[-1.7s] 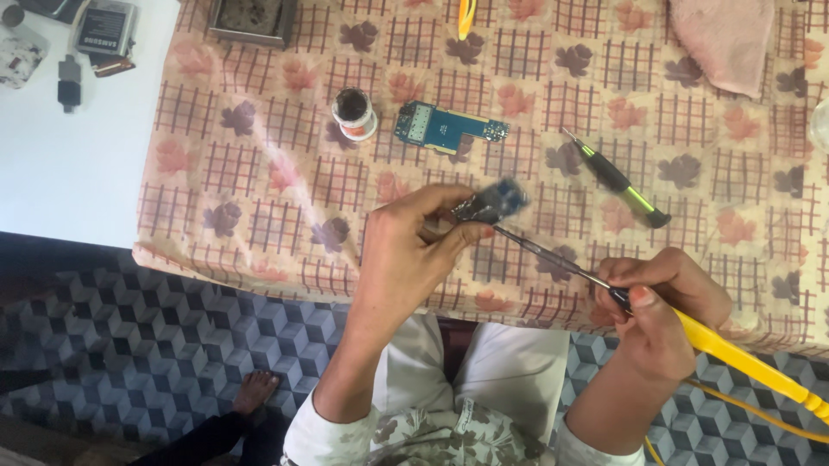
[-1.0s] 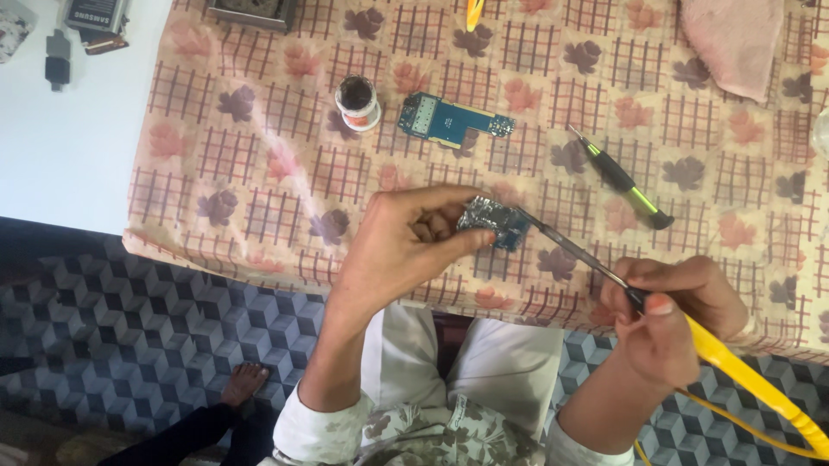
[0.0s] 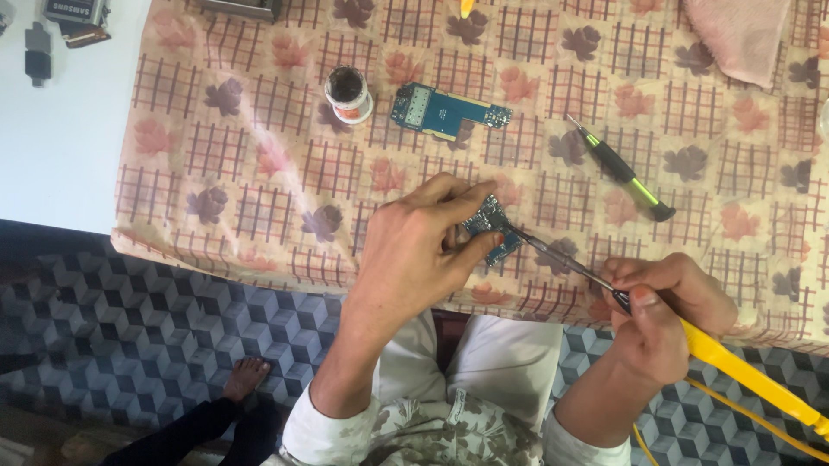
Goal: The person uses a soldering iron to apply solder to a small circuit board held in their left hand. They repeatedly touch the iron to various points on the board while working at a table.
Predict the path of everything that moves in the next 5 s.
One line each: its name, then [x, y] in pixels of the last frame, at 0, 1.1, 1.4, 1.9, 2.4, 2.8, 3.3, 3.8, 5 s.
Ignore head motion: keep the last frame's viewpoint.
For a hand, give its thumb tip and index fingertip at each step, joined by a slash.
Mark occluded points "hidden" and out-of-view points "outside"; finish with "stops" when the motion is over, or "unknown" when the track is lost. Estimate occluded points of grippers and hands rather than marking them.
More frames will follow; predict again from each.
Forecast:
yellow-handled soldering iron: [700, 343] [696, 342] [692, 348] [687, 345] [689, 351] [688, 351] [686, 353] [686, 356] [705, 334]
right hand: [652, 296]/[633, 291] [644, 292]/[628, 293] [643, 295]/[630, 297] [637, 292]/[625, 287] [639, 297]/[627, 296] [644, 305]/[632, 301] [641, 300]/[628, 299] [639, 298]/[625, 305] [647, 276]/[671, 285]

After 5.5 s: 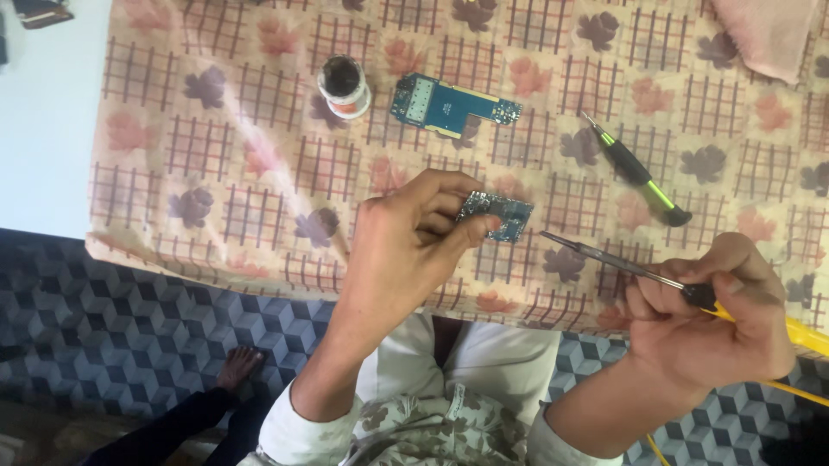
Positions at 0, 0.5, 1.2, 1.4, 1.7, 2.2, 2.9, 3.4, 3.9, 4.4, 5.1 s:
small rectangular blue circuit board: [496, 214] [500, 217] [502, 218] [496, 212] [502, 196] [500, 207] stops
yellow-handled soldering iron: [715, 306] [746, 338] [733, 307] [706, 290] [716, 298] [699, 313] [695, 312] [692, 314] [693, 313] [687, 318] [695, 323]
left hand: [487, 220]/[472, 189] [480, 210]/[463, 205] [480, 227]/[474, 193] [482, 225]/[475, 179] [479, 211]/[467, 203] [480, 206]/[471, 207] [483, 212]/[475, 210] [483, 215]/[477, 208] [484, 215]/[475, 210] [481, 216]/[474, 199] [482, 213]/[473, 213]
right hand: [735, 275]/[703, 285] [716, 283]/[673, 293] [685, 270]/[713, 273] [663, 270]/[688, 250] [681, 259]/[650, 252] [665, 266]/[639, 269] [661, 268]/[642, 267] [658, 272]/[647, 261] [656, 273]/[640, 261] [650, 273]/[630, 272] [662, 276]/[633, 278]

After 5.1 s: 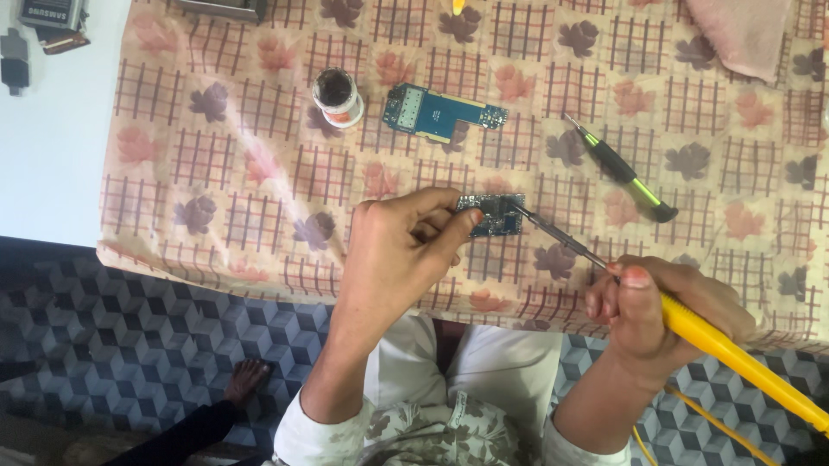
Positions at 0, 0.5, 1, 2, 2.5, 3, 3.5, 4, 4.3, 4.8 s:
yellow-handled soldering iron: [679, 318] [677, 317] [673, 314] [674, 315] [678, 313] [682, 313] [680, 315] [680, 314] [665, 334] [657, 336]
right hand: [644, 272]/[621, 277] [643, 270]/[627, 269] [637, 271]/[621, 266] [638, 270]/[622, 266] [642, 268]/[626, 265] [645, 269]/[628, 268] [644, 264]/[624, 271] [643, 266]/[626, 271] [626, 278]/[617, 282] [618, 280]/[614, 284]

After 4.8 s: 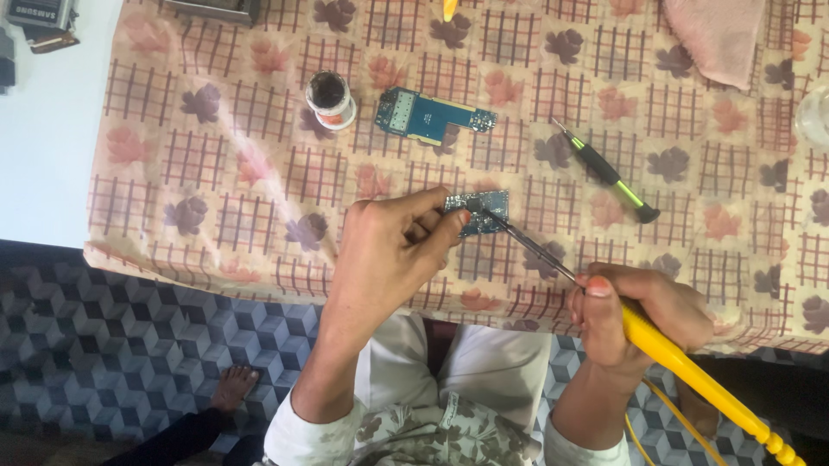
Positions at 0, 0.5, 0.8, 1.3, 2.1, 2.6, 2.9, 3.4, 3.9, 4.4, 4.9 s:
yellow-handled soldering iron: [640, 330] [641, 330] [635, 330] [642, 330] [636, 331] [644, 336] [632, 333] [639, 337] [616, 335] stops
left hand: [461, 218]/[458, 204] [459, 215]/[456, 218] [459, 216]/[456, 218] [458, 214]/[455, 212] [456, 214]/[450, 221] [457, 215]/[449, 225] [456, 216]/[450, 220] [455, 213]/[447, 223] [453, 213]/[442, 224] [454, 213]/[454, 203] [453, 208]/[445, 219]
right hand: [602, 276]/[598, 281] [601, 277]/[598, 281] [599, 277]/[598, 277] [604, 278]/[599, 282] [597, 278]/[601, 280] [600, 290]/[589, 299] [593, 279]/[593, 282] [596, 284]/[588, 298] [581, 280]/[584, 281] [583, 275]/[582, 281] [581, 280]/[585, 288]

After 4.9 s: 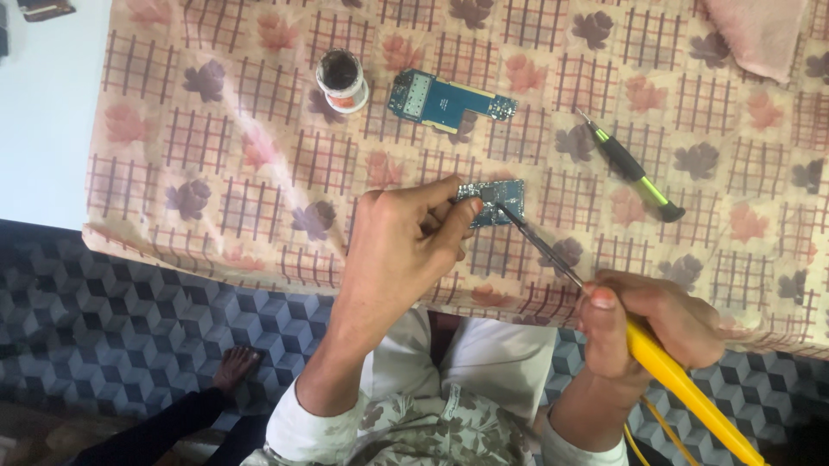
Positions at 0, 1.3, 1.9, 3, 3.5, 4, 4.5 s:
yellow-handled soldering iron: [642, 344] [634, 346] [630, 352] [688, 344] [696, 339] [671, 319] [646, 300]
left hand: [471, 202]/[462, 213] [470, 206]/[473, 204] [473, 207]/[474, 204] [471, 215]/[464, 204] [470, 217]/[456, 217] [472, 211]/[465, 200] [467, 192]/[456, 196]
right hand: [606, 284]/[607, 291] [600, 285]/[607, 307] [597, 285]/[602, 305] [656, 285]/[636, 285] [660, 282]/[634, 285] [635, 284]/[636, 274] [605, 264]/[614, 265]

